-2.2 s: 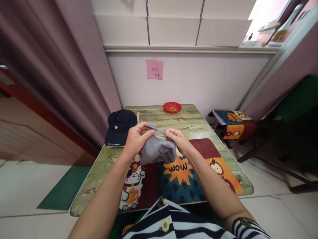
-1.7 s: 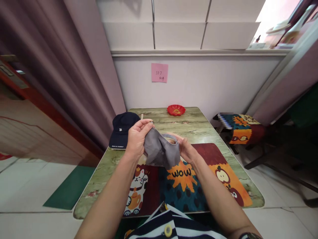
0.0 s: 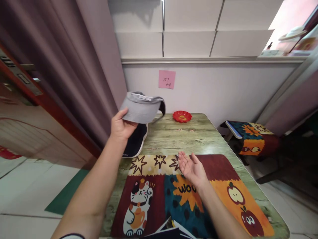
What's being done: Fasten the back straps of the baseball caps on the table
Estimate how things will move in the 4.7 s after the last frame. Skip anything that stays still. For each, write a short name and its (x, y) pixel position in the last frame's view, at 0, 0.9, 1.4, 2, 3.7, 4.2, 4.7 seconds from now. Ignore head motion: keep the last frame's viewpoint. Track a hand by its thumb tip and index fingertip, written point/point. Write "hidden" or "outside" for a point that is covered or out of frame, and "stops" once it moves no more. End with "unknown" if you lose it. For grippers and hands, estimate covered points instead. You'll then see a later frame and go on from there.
gray baseball cap: (143, 108) (129, 132) (133, 134) stops
left hand: (130, 111)/(129, 104) (118, 148)/(116, 144) unknown
right hand: (189, 154)/(183, 152) (188, 140)/(186, 141) (182, 142)/(180, 145) (181, 142)/(179, 145) (185, 123)/(179, 135) (185, 124)/(180, 135) unknown

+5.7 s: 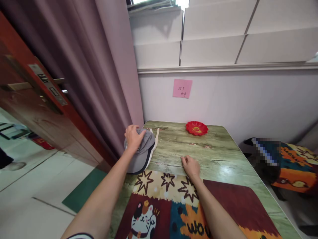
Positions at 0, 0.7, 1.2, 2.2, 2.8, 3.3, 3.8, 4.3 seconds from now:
gray baseball cap: (141, 143) (138, 143) (169, 165) (185, 164) (184, 167) (182, 168) stops
left hand: (144, 131)/(141, 128) (137, 129)/(134, 129) (168, 140)/(163, 139) (179, 152)/(181, 152) (178, 162)/(176, 161) (181, 162)/(180, 161) (182, 165)/(185, 160) (181, 163)/(183, 159)
right hand: (183, 157)/(185, 163) (183, 157)/(185, 163) (184, 155)/(179, 152) (188, 168)/(187, 166) (195, 169)/(192, 169) (188, 160)/(186, 162) (187, 160)/(188, 165) (186, 158)/(184, 163)

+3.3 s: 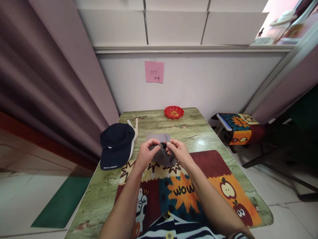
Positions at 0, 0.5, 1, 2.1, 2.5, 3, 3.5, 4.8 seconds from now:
left hand: (161, 146)/(160, 146) (163, 148)/(165, 143) (161, 146)/(163, 143) (161, 146)/(161, 141) (160, 148)/(161, 143) (158, 146)/(157, 146) (155, 146)/(153, 150) (161, 153)/(158, 153)
right hand: (166, 143)/(165, 145) (166, 142)/(168, 147) (164, 142)/(164, 146) (164, 143)/(165, 148) (162, 144)/(162, 144) (159, 148)/(158, 143) (160, 150)/(158, 145) (169, 149)/(168, 152)

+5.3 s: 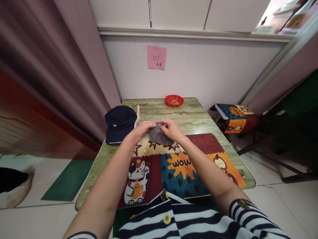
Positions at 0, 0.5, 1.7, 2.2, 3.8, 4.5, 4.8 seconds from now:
left hand: (157, 127)/(156, 129) (160, 132)/(159, 130) (162, 131)/(160, 132) (161, 132)/(160, 132) (159, 131)/(158, 131) (160, 137)/(159, 134) (156, 140)/(155, 134)
right hand: (160, 127)/(156, 126) (161, 125)/(163, 127) (162, 128)/(164, 129) (161, 129)/(163, 130) (161, 135)/(159, 130) (167, 133)/(166, 136) (177, 135)/(173, 127)

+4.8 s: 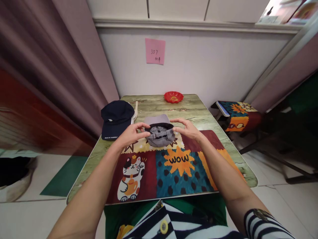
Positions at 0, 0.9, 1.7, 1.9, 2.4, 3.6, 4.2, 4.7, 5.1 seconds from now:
gray baseball cap: (160, 132) (160, 119) (164, 129) (165, 126) (172, 111) (199, 113) stops
navy baseball cap: (117, 119) (117, 119) (117, 119) (117, 119) (117, 119) (117, 119) (117, 119) (117, 120) (112, 110)
left hand: (150, 135)/(150, 129) (143, 117)/(145, 116) (157, 137)/(154, 135) (155, 137)/(155, 136) (155, 140)/(155, 137) (156, 140)/(157, 139) (127, 113)/(125, 111) (109, 106)/(108, 107) (98, 95)/(99, 96)
right hand: (173, 129)/(170, 122) (176, 113)/(173, 113) (177, 138)/(177, 141) (176, 136)/(177, 137) (185, 110)/(186, 109) (210, 126)/(211, 126) (174, 104)/(174, 106) (177, 100)/(176, 103) (176, 100)/(175, 103)

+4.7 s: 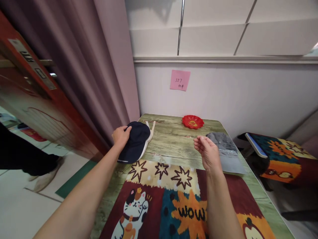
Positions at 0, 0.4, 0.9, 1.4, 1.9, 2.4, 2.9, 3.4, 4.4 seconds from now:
navy baseball cap: (135, 141) (132, 134) (167, 151) (178, 163) (178, 160) (178, 166) (181, 166) (178, 165) (177, 165)
left hand: (131, 127)/(129, 127) (123, 119)/(124, 119) (156, 132)/(157, 132) (165, 140)/(165, 143) (168, 145)/(168, 140) (174, 151)/(172, 149) (180, 153)/(175, 149) (172, 149)/(168, 150) (172, 150)/(168, 146)
right hand: (200, 137)/(198, 138) (198, 137)/(196, 138) (193, 135)/(185, 135) (196, 153)/(189, 135) (198, 150)/(196, 146) (182, 149)/(181, 150) (178, 147)/(178, 149) (187, 143)/(183, 147) (179, 150)/(178, 154)

